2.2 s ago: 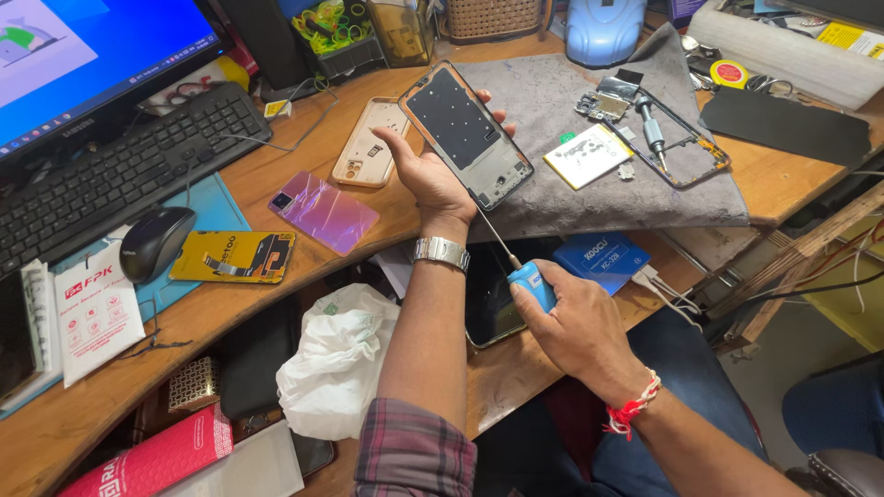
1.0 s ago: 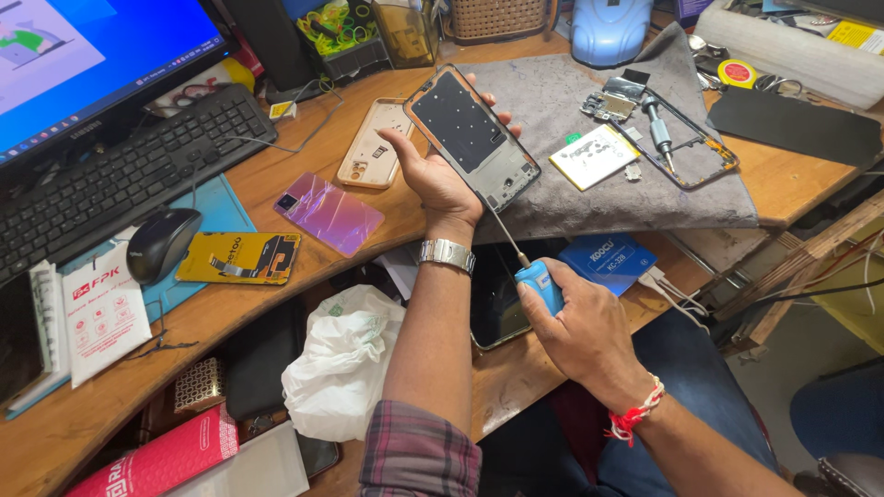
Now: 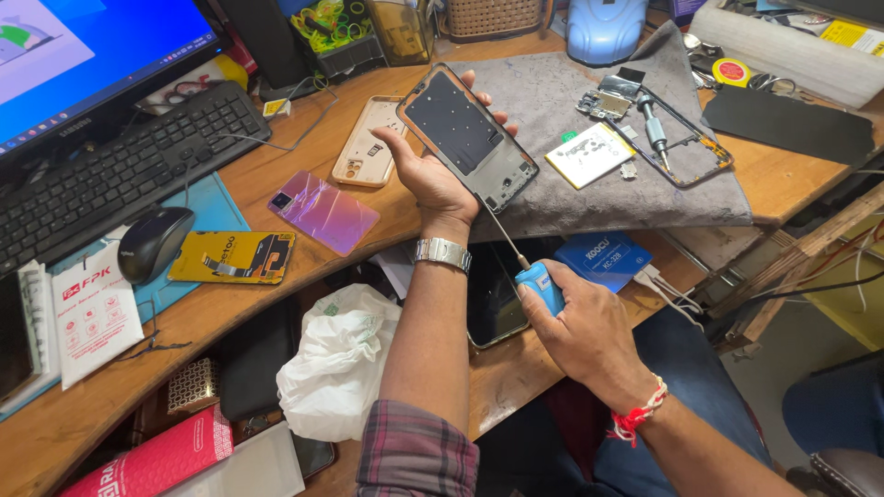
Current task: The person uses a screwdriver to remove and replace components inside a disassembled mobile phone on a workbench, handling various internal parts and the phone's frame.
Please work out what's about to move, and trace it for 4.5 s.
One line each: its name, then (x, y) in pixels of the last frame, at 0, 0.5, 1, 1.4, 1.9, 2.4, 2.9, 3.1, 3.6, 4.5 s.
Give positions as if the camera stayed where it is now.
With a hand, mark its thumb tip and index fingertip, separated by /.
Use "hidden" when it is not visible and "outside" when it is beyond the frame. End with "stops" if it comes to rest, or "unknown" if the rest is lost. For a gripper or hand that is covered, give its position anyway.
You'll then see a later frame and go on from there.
blue electric screwdriver tool: (539, 287) (532, 287) (529, 284) (533, 284) (528, 282) (531, 283) (524, 277) (521, 272) (512, 264) (513, 263)
left hand: (366, 132)/(466, 77) (367, 133)/(472, 78) (368, 133)/(473, 80) (367, 132)/(473, 81) (369, 133)/(475, 83) (370, 133)/(474, 85) (369, 134)/(474, 86) (370, 135)/(474, 87) (369, 135)/(475, 87) (371, 133)/(482, 87)
right hand: (523, 290)/(530, 273) (516, 288)/(526, 273) (514, 289)/(522, 270) (518, 286)/(524, 269) (512, 285)/(518, 270) (516, 284)/(524, 269) (509, 279)/(517, 262) (504, 275)/(515, 258) (495, 266)/(507, 253) (495, 267)/(507, 256)

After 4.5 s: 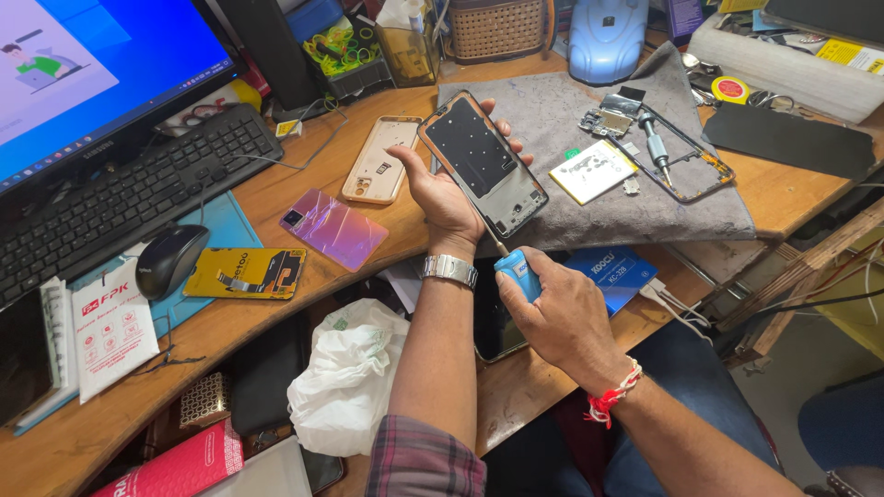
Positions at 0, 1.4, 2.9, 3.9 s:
left hand: (379, 149)/(486, 104) (381, 147)/(491, 105) (382, 146)/(492, 104) (388, 140)/(509, 109)

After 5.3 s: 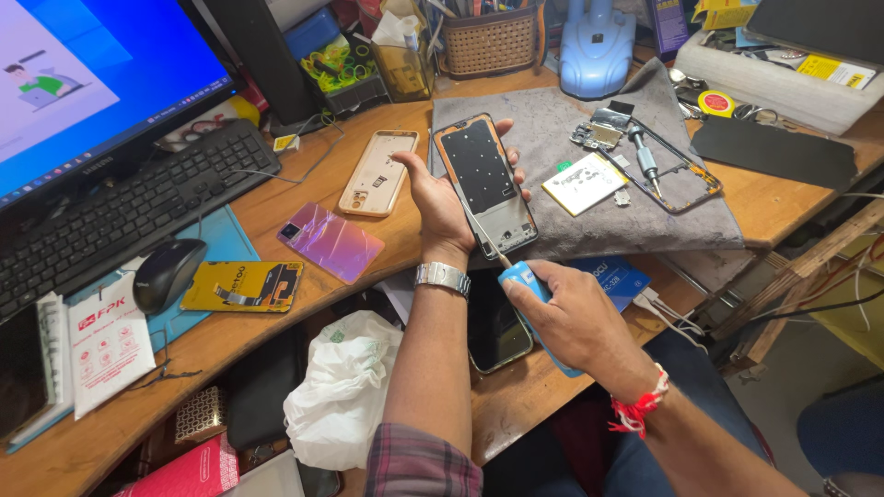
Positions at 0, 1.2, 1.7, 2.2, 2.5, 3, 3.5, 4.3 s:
blue electric screwdriver tool: (525, 286) (512, 269) (508, 259) (504, 251) (502, 248) (500, 243) (519, 241) (577, 347)
right hand: (506, 284)/(516, 278) (497, 262)/(504, 262) (489, 252)/(498, 249) (487, 242)/(497, 248) (487, 240)/(497, 249) (487, 235)/(499, 251) (509, 236)/(512, 244) (560, 345)/(563, 332)

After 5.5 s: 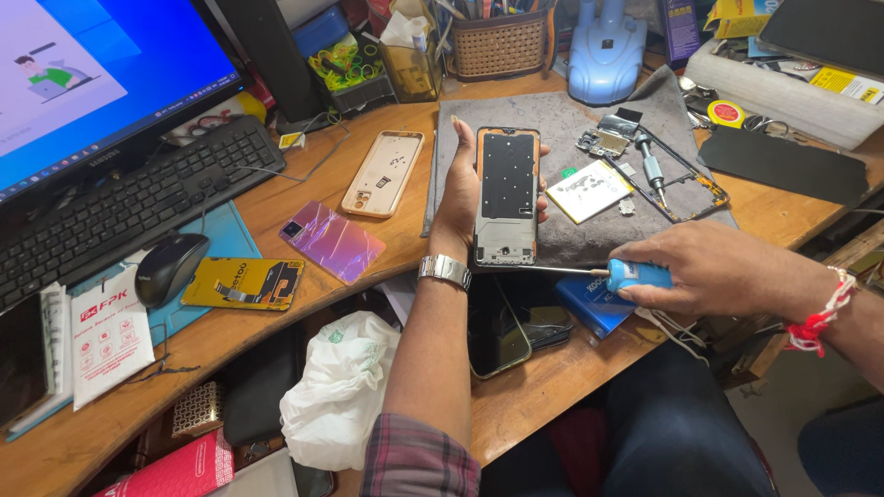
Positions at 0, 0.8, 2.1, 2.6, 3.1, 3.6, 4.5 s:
blue electric screwdriver tool: (637, 276) (637, 269) (613, 265) (612, 266) (610, 267) stops
right hand: (624, 301)/(614, 258) (623, 292)/(612, 251) (602, 288)/(590, 249) (597, 290)/(586, 255) stops

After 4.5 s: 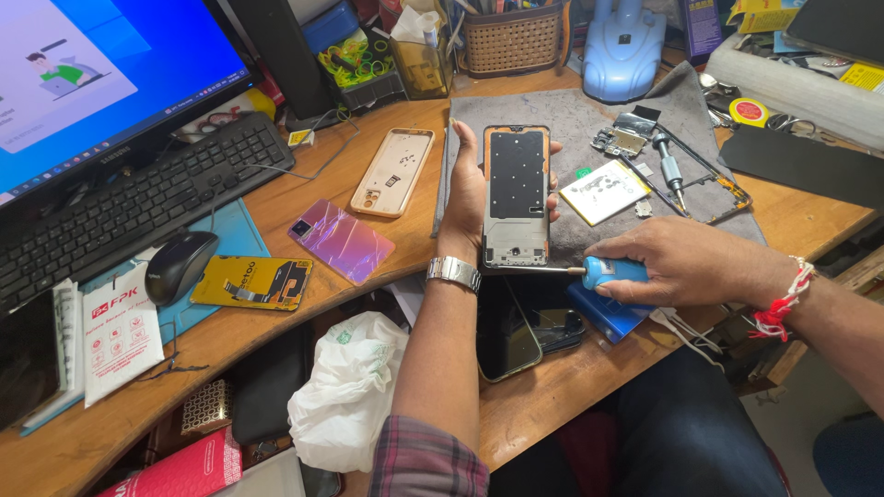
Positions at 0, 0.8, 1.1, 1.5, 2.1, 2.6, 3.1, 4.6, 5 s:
blue electric screwdriver tool: (615, 273) (614, 277) (610, 281) (619, 272) (615, 271) (610, 272) (610, 273) (577, 340) (567, 366)
left hand: (451, 124)/(556, 146) (448, 125)/(554, 145) (444, 126)/(552, 142) (440, 126)/(547, 141) (446, 129)/(552, 145) (446, 127)/(554, 143) (446, 127)/(554, 144) (426, 131)/(542, 134) (425, 140)/(536, 138)
right hand: (608, 297)/(591, 254) (605, 298)/(589, 258) (600, 302)/(586, 261) (606, 294)/(594, 256) (605, 294)/(591, 250) (597, 294)/(584, 254) (597, 294)/(585, 254) (564, 332)/(555, 332) (556, 346)/(544, 361)

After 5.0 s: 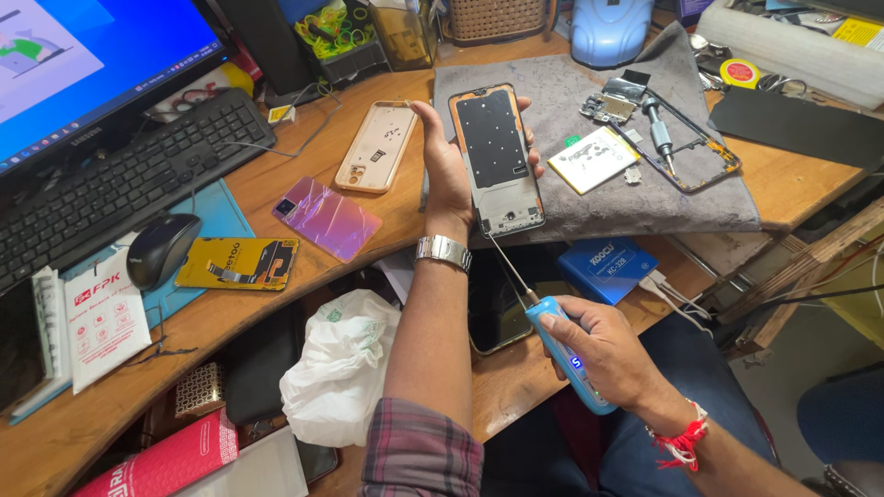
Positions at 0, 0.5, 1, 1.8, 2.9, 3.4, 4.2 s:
blue electric screwdriver tool: (558, 335) (557, 336) (555, 342) (551, 345) (546, 343) (540, 334) (521, 232)
left hand: (405, 106)/(522, 102) (403, 104)/(521, 101) (404, 103)/(527, 100) (399, 110)/(522, 102) (390, 114)/(516, 96) stops
right hand: (546, 315)/(535, 331) (546, 320)/(534, 328) (543, 327)/(529, 332) (536, 327)/(533, 349) (533, 319)/(526, 339) (526, 312)/(516, 323) (494, 237)/(522, 199)

